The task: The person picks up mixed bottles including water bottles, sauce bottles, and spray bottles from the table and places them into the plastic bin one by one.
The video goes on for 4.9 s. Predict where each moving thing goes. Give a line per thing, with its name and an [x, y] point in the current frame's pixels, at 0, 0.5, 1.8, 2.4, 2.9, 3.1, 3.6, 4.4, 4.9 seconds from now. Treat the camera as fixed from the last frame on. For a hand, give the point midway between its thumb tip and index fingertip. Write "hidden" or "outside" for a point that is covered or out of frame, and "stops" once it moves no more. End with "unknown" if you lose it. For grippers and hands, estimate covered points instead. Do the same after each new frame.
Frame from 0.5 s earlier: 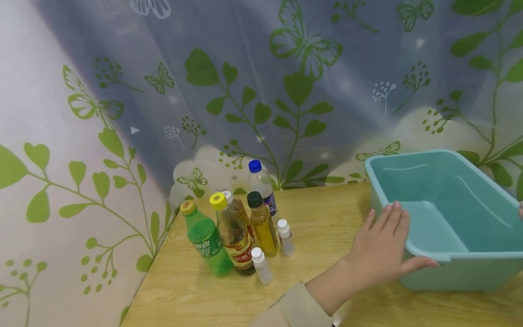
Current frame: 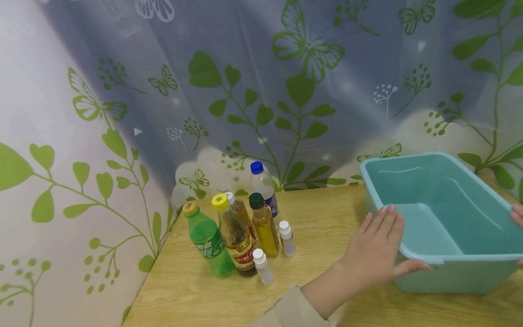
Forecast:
teal plastic bin: [437, 221] [431, 223] [398, 223] [385, 224] [375, 229] [373, 229] [371, 231] stops
left hand: [406, 235] [395, 236] [363, 238] [350, 243] [338, 249] [336, 251] [333, 254] [332, 257] [330, 258]

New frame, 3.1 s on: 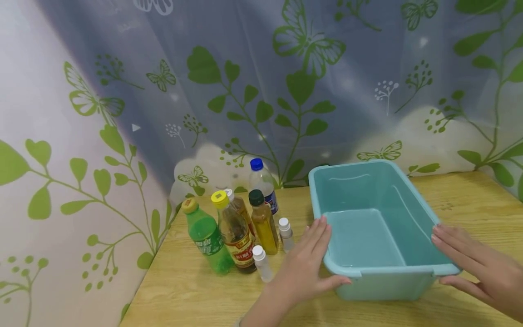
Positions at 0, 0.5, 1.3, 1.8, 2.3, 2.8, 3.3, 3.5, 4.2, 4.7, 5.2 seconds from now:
teal plastic bin: [373, 227] [371, 229] [369, 230] [369, 231] [369, 230] [369, 231] [369, 231] [369, 230] [370, 230] [369, 233] [368, 237]
left hand: [336, 249] [333, 252] [332, 255] [330, 256] [329, 256] [324, 250] [305, 233] [307, 234] [325, 252] [326, 257] [324, 263]
right hand: [428, 254] [431, 267] [429, 269] [428, 272] [431, 274] [431, 275] [428, 272] [430, 272] [431, 272] [432, 278] [430, 285]

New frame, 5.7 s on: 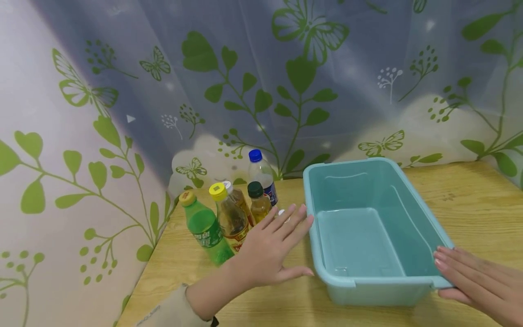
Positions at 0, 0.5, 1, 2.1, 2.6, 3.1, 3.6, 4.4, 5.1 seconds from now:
left hand: [310, 240] [288, 220] [267, 202] [242, 188] [239, 188] [236, 189] [233, 188] stops

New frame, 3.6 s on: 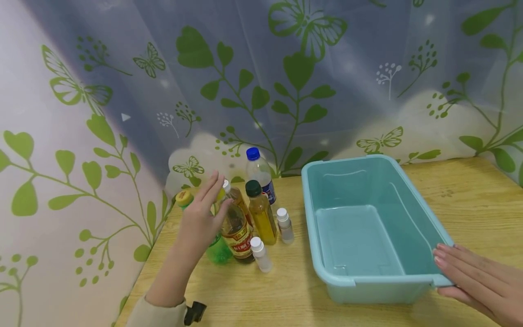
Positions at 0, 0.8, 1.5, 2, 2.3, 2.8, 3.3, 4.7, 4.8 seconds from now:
yellow-capped glass vinegar bottle: [234, 225] [234, 226] [234, 229] [234, 224] [234, 223] [228, 218] [215, 213] [238, 189] [246, 180]
left hand: [230, 187] [229, 186] [229, 186] [226, 182] [224, 176] [218, 163] [207, 150] [229, 99] [238, 93]

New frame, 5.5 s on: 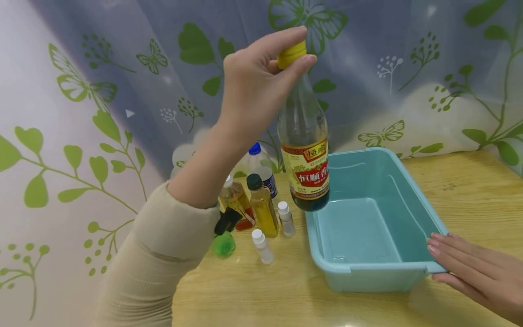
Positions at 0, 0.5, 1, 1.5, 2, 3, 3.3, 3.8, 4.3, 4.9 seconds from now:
yellow-capped glass vinegar bottle: [304, 138] [341, 132] [364, 148] [363, 166] [365, 175] [372, 175] stops
left hand: [311, 54] [354, 50] [377, 84] [380, 124] [378, 142] [379, 136] [388, 139] [398, 136] [380, 122] [349, 119]

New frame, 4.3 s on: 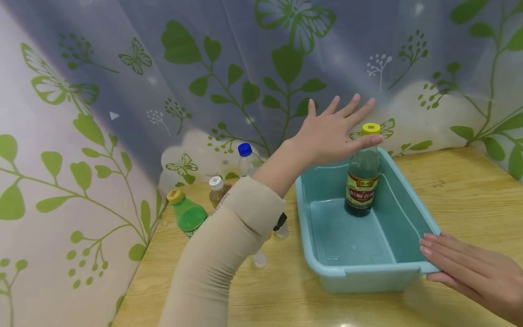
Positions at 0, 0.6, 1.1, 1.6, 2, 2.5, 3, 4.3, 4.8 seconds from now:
left hand: [371, 122] [340, 119] [309, 126] [284, 128] [267, 132] [259, 142] [255, 152] [254, 143] [251, 126]

